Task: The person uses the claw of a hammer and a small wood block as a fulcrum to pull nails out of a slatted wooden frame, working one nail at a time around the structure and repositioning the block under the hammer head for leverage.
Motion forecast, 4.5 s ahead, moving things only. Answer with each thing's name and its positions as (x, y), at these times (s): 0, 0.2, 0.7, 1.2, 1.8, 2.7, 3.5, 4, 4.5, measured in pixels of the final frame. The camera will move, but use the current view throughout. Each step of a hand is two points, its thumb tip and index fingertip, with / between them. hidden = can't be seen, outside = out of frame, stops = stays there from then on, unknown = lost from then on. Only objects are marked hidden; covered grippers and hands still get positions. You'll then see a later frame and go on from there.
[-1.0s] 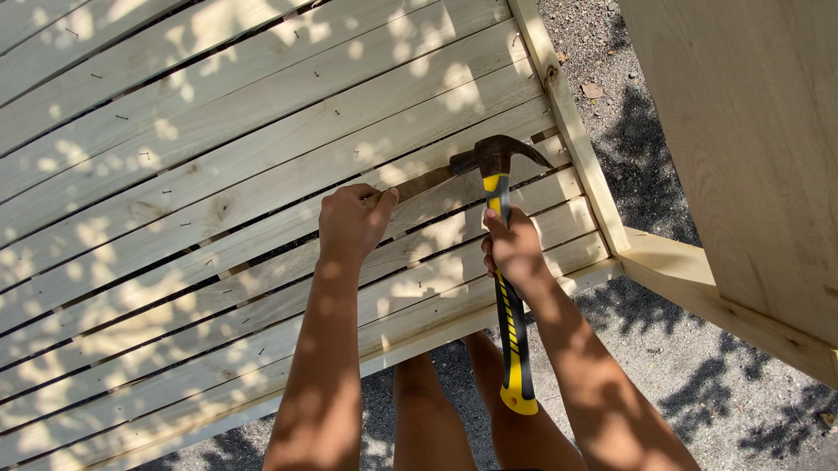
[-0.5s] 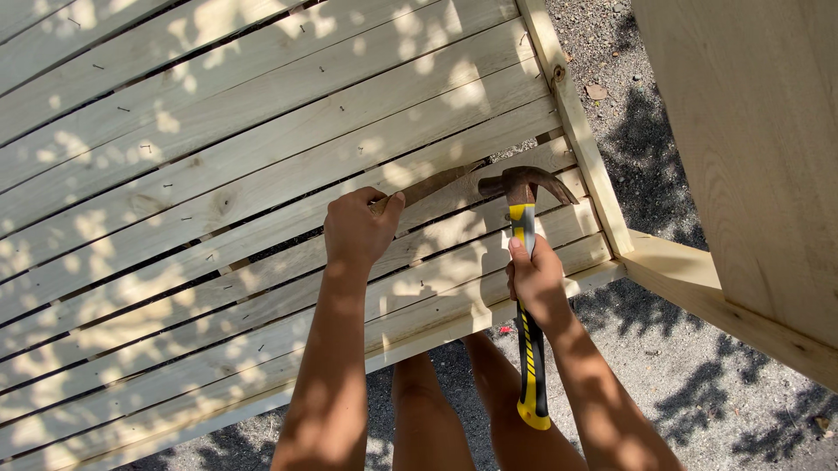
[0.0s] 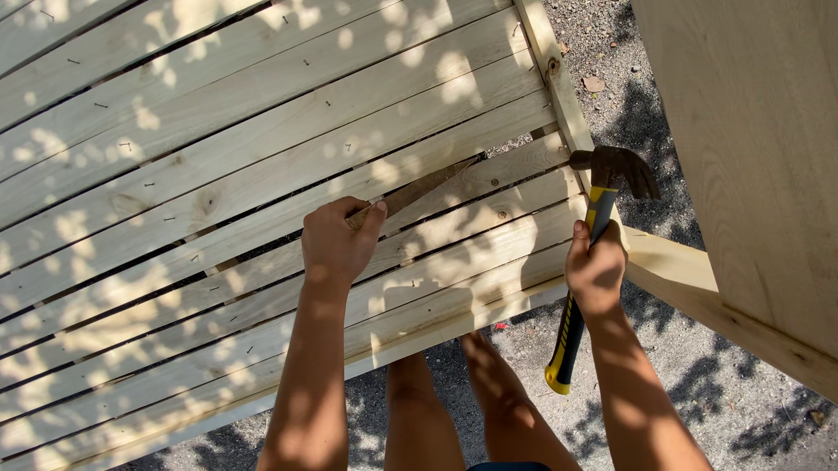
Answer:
claw hammer with yellow and black handle: (585, 255) (583, 243) (586, 235) (577, 242) (585, 274) (576, 274) (593, 250) (569, 243) (589, 242)
small tapered wood block: (409, 194) (407, 194) (410, 192) (414, 188) (448, 265) (427, 268) stops
left hand: (380, 206)/(371, 215) (382, 204)/(370, 213) (385, 201)/(375, 209) (390, 197)/(379, 205) (398, 291)/(404, 256) (502, 193)/(484, 154) (504, 194)/(488, 155) (504, 194)/(489, 156) (509, 196)/(495, 152)
right hand: (581, 226)/(588, 232) (573, 212)/(584, 215) (573, 206)/(586, 209) (571, 205)/(580, 208) (579, 248)/(577, 250) (565, 258)/(566, 258) (572, 238)/(576, 242) (564, 224)/(568, 231) (574, 230)/(580, 238)

